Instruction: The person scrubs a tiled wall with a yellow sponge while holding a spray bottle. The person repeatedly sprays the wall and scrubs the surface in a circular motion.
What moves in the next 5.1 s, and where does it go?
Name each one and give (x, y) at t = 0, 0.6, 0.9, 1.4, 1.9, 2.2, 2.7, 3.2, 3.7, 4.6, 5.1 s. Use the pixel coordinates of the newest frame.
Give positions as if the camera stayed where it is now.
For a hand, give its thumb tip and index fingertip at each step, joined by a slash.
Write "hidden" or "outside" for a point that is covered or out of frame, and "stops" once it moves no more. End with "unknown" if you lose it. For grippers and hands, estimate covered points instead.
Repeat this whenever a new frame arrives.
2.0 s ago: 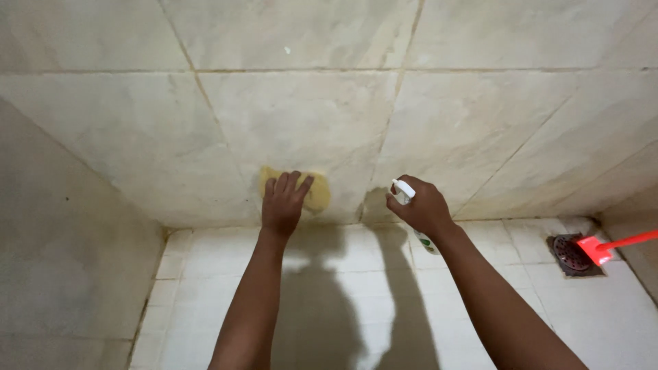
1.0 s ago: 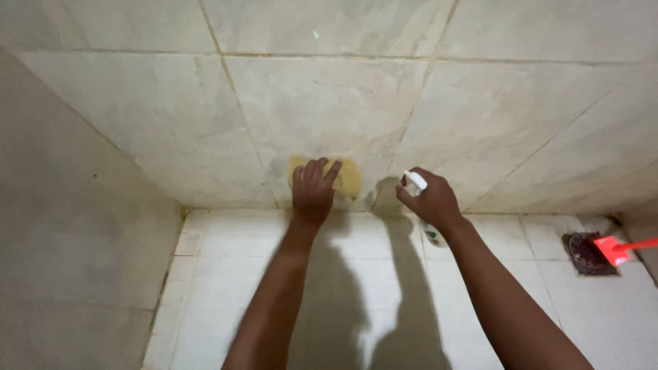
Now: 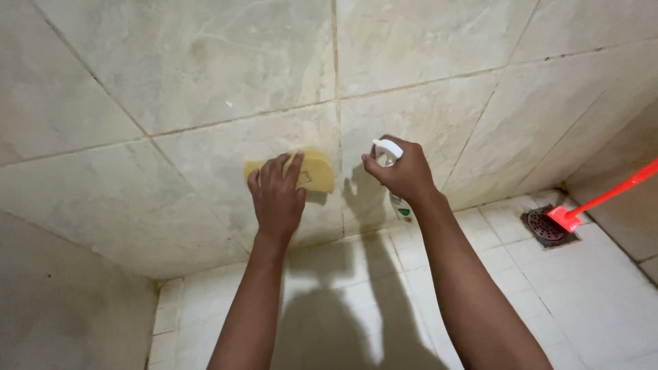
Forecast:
yellow sponge: (290, 174) (303, 134) (314, 120) (321, 134) (310, 149) (296, 132) (299, 134) (293, 139) (296, 140) (298, 154) (272, 131)
white spray bottle: (395, 181) (404, 166) (417, 168) (424, 166) (405, 169) (399, 168) (393, 166) (393, 167) (379, 169) (381, 172) (385, 167)
left hand: (300, 190)/(299, 153) (319, 152)/(314, 118) (330, 136)/(321, 102) (333, 146)/(331, 116) (318, 157)/(319, 133) (311, 147)/(303, 112) (309, 143)/(326, 118) (331, 153)/(322, 119) (328, 153)/(325, 121) (329, 159)/(328, 142) (308, 139)/(303, 114)
right hand: (365, 159)/(374, 159) (374, 136)/(382, 141) (385, 140)/(392, 146) (395, 136)/(402, 141) (374, 142)/(382, 147) (369, 142)/(377, 146) (364, 139)/(371, 143) (367, 140)/(373, 145) (352, 142)/(358, 146) (355, 146)/(359, 148) (359, 136)/(363, 138)

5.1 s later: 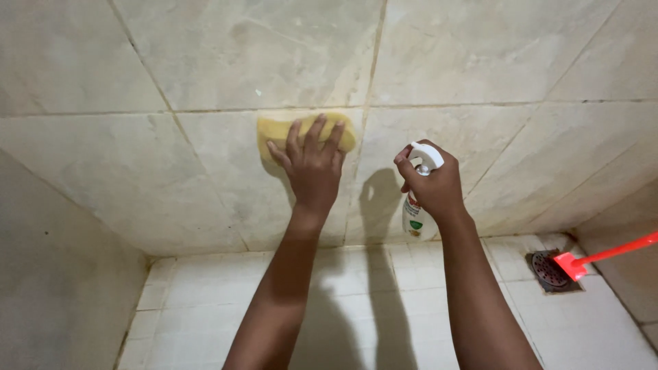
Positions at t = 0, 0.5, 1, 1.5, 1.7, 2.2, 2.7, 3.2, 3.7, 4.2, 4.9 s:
yellow sponge: (306, 137) (296, 139) (289, 153) (290, 172) (294, 148) (306, 151) (303, 154) (307, 144) (311, 148) (313, 159) (287, 178)
white spray bottle: (418, 193) (420, 193) (406, 186) (405, 189) (411, 187) (411, 186) (409, 189) (407, 181) (399, 184) (408, 190) (401, 199)
left hand: (340, 151)/(340, 126) (332, 152)/(333, 129) (318, 167)/(323, 147) (316, 186)/(320, 169) (325, 162)/(329, 142) (344, 171)/(335, 135) (348, 166)/(330, 132) (342, 152)/(345, 127) (353, 167)/(348, 130) (335, 173)/(350, 151) (310, 192)/(321, 174)
right hand: (397, 158)/(400, 160) (401, 157)/(405, 159) (387, 155)/(390, 156) (386, 157)/(390, 158) (392, 155)/(397, 156) (392, 155)/(395, 156) (390, 158)/(391, 158) (389, 151)/(391, 151) (379, 156)/(382, 157) (388, 159)/(390, 161) (375, 168)/(378, 170)

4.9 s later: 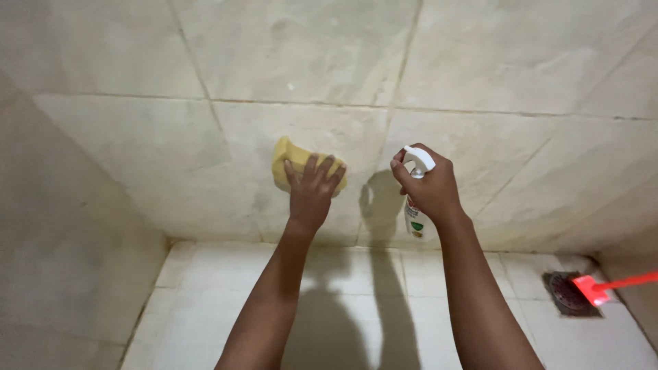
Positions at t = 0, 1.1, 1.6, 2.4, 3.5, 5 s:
yellow sponge: (308, 168) (177, 181) (218, 139) (244, 163) (313, 161) (332, 164)
white spray bottle: (415, 192) (326, 205) (350, 216) (358, 217) (419, 210) (444, 219)
left hand: (329, 182)/(341, 166) (218, 189)/(207, 153) (258, 152)/(240, 112) (279, 173)/(269, 143) (340, 181)/(349, 156) (358, 180)/(367, 158)
right hand: (393, 161)/(396, 164) (291, 185)/(307, 193) (317, 199)/(326, 198) (328, 200)/(334, 199) (396, 178)/(400, 185) (421, 185)/(423, 190)

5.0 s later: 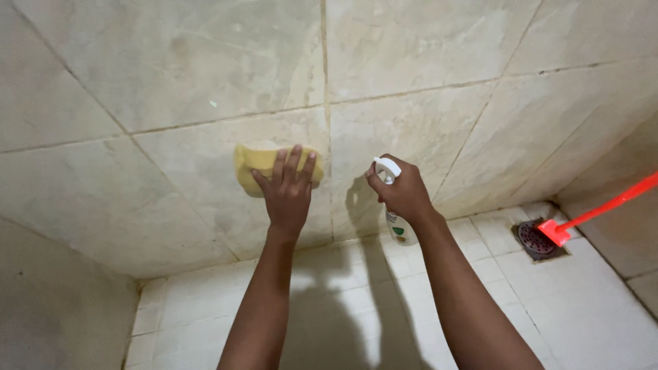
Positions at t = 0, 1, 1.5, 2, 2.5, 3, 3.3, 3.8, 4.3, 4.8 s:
yellow sponge: (279, 169) (285, 178) (285, 157) (293, 139) (287, 148) (294, 164) (286, 167) (275, 140) (285, 153) (283, 152)
white spray bottle: (395, 201) (402, 207) (399, 201) (402, 193) (401, 190) (395, 191) (389, 189) stops
left hand: (309, 179)/(312, 155) (300, 186)/(315, 165) (302, 161)/(308, 134) (315, 149)/(316, 115) (306, 155)/(308, 123) (309, 167)/(312, 140) (306, 173)/(305, 146) (300, 150)/(286, 114) (305, 160)/(300, 130) (302, 159)/(299, 128)
right hand: (366, 173)/(370, 177) (372, 178)/(376, 183) (367, 171)/(372, 175) (370, 165)/(375, 169) (370, 160)/(375, 164) (363, 163)/(371, 168) (360, 161)/(371, 173) (366, 155)/(375, 168) (362, 162)/(369, 175) (363, 156)/(372, 169)

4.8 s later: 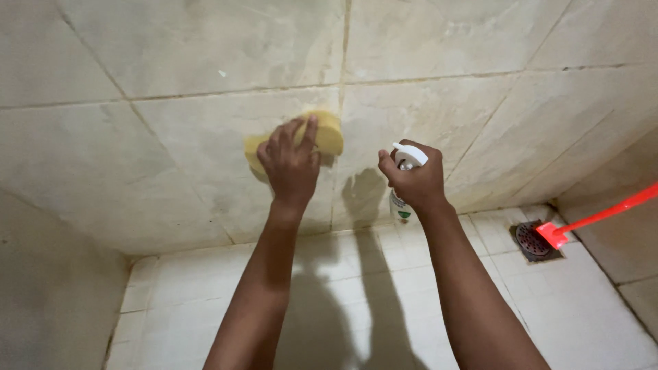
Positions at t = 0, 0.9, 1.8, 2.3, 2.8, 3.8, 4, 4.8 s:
yellow sponge: (294, 142) (303, 143) (314, 119) (315, 124) (306, 145) (306, 128) (325, 148) (316, 193)
white spray bottle: (404, 185) (413, 185) (434, 182) (441, 181) (425, 182) (425, 184) (442, 186) (428, 226)
left hand: (312, 150)/(313, 118) (321, 153)/(326, 120) (332, 128)/(340, 95) (329, 133)/(339, 99) (323, 153)/(334, 122) (324, 140)/(324, 100) (339, 157)/(344, 127) (330, 198)/(340, 180)
right hand: (380, 153)/(388, 167) (392, 154)/(397, 169) (413, 149)/(415, 154) (420, 150)/(422, 153) (393, 161)/(408, 167) (394, 160)/(405, 163) (411, 164)/(421, 166) (401, 203)/(407, 198)

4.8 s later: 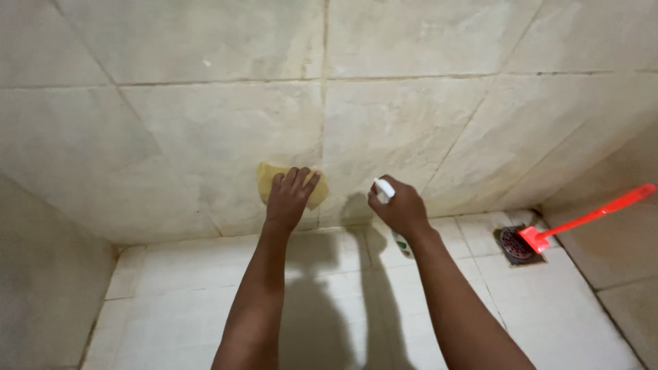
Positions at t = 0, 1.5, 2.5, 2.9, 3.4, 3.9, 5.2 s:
yellow sponge: (292, 185) (150, 231) (259, 167) (277, 189) (278, 177) (289, 166) (292, 165)
white spray bottle: (395, 218) (291, 222) (356, 228) (359, 225) (352, 223) (397, 212) (397, 205)
left hand: (305, 190)/(316, 173) (170, 236)/(165, 203) (279, 179)/(272, 144) (289, 193)/(296, 171) (294, 187)/(300, 158) (302, 174)/(311, 146) (304, 172)/(316, 143)
right hand: (370, 195)/(376, 191) (256, 223)/(261, 217) (333, 213)/(339, 207) (338, 213)/(342, 208) (330, 211)/(334, 204) (376, 189)/(381, 186) (374, 181)/(378, 177)

